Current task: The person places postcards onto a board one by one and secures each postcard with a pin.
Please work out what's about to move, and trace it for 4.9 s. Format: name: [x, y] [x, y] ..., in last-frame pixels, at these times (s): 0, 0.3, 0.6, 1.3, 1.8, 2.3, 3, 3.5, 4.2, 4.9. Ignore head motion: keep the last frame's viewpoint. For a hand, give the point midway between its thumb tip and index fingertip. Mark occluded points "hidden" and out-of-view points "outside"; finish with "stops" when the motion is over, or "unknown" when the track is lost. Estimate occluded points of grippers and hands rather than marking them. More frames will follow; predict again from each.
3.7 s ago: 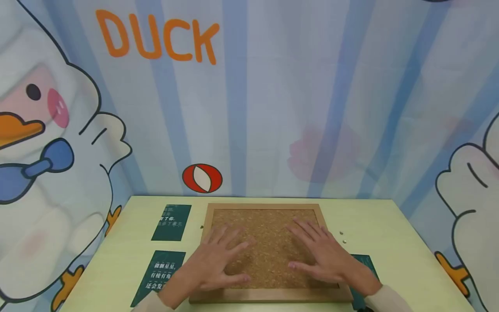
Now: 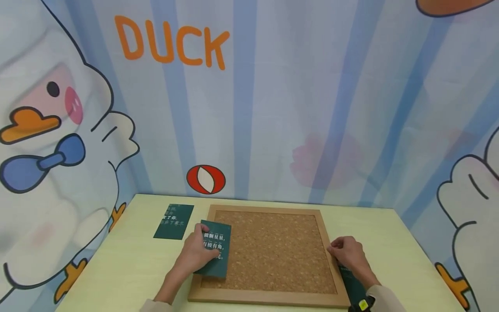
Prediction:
dark green postcard with three lines of bold white text: [213, 249] [222, 255] [222, 257] stops
left hand: [215, 234] [226, 241] [226, 244] stops
right hand: [322, 241] [322, 242] [322, 241] [323, 241] [323, 241] [323, 241] [333, 233] stops

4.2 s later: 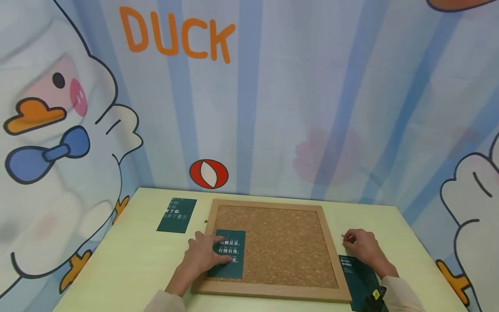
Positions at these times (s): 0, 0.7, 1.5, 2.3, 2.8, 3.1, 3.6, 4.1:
small metal thumbtack: [345, 240] hidden hidden hidden hidden [245, 230] stops
right hand: [335, 235] [335, 232] [310, 219] [273, 222] [254, 226] [245, 224] stops

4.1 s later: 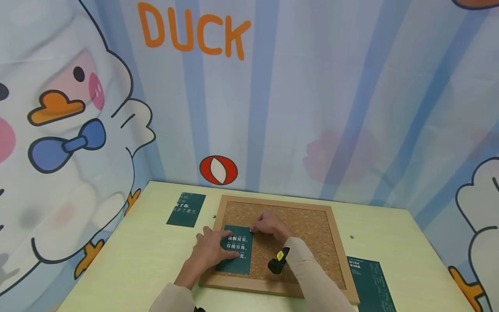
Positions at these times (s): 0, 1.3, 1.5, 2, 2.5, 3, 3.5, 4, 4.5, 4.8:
left hand: [236, 237] [236, 237] [236, 237] [236, 237] [236, 237] [236, 238] [236, 238] [237, 238] [237, 238] [231, 226]
right hand: [252, 225] [253, 224] [253, 224] [253, 224] [253, 225] [254, 224] [273, 220] [323, 231] [332, 242] [333, 244]

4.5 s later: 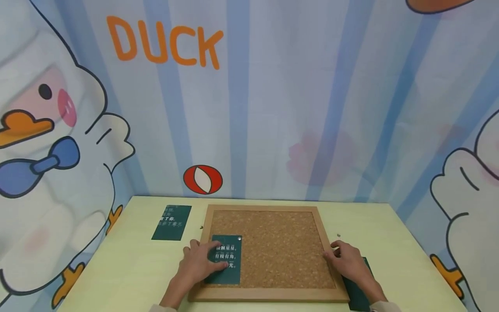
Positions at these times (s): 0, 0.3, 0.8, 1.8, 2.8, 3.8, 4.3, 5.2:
dark green postcard with faded text and a notched corner: [172, 222] [172, 222] [172, 222] [172, 226] [181, 219] [228, 233] [249, 240] [265, 248]
left hand: [225, 246] [219, 234] [180, 213] [175, 217] [185, 214] [226, 227] [246, 233] [261, 240]

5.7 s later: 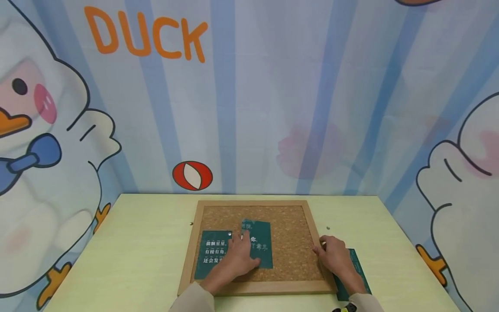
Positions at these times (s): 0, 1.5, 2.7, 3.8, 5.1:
small metal thumbtack: [328, 228] [328, 228] hidden hidden [266, 227]
left hand: [254, 237] [254, 243] stops
right hand: [311, 238] [311, 237] [322, 223] [294, 219] [264, 220]

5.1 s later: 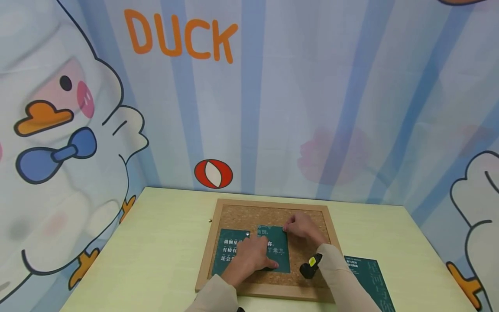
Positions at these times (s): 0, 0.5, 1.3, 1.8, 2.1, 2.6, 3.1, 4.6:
left hand: [270, 248] [269, 248] [270, 248] [270, 247] [270, 247] [270, 248] [271, 248] [218, 219]
right hand: [282, 223] [283, 222] [282, 222] [282, 222] [282, 223] [286, 221] [323, 225] [327, 233]

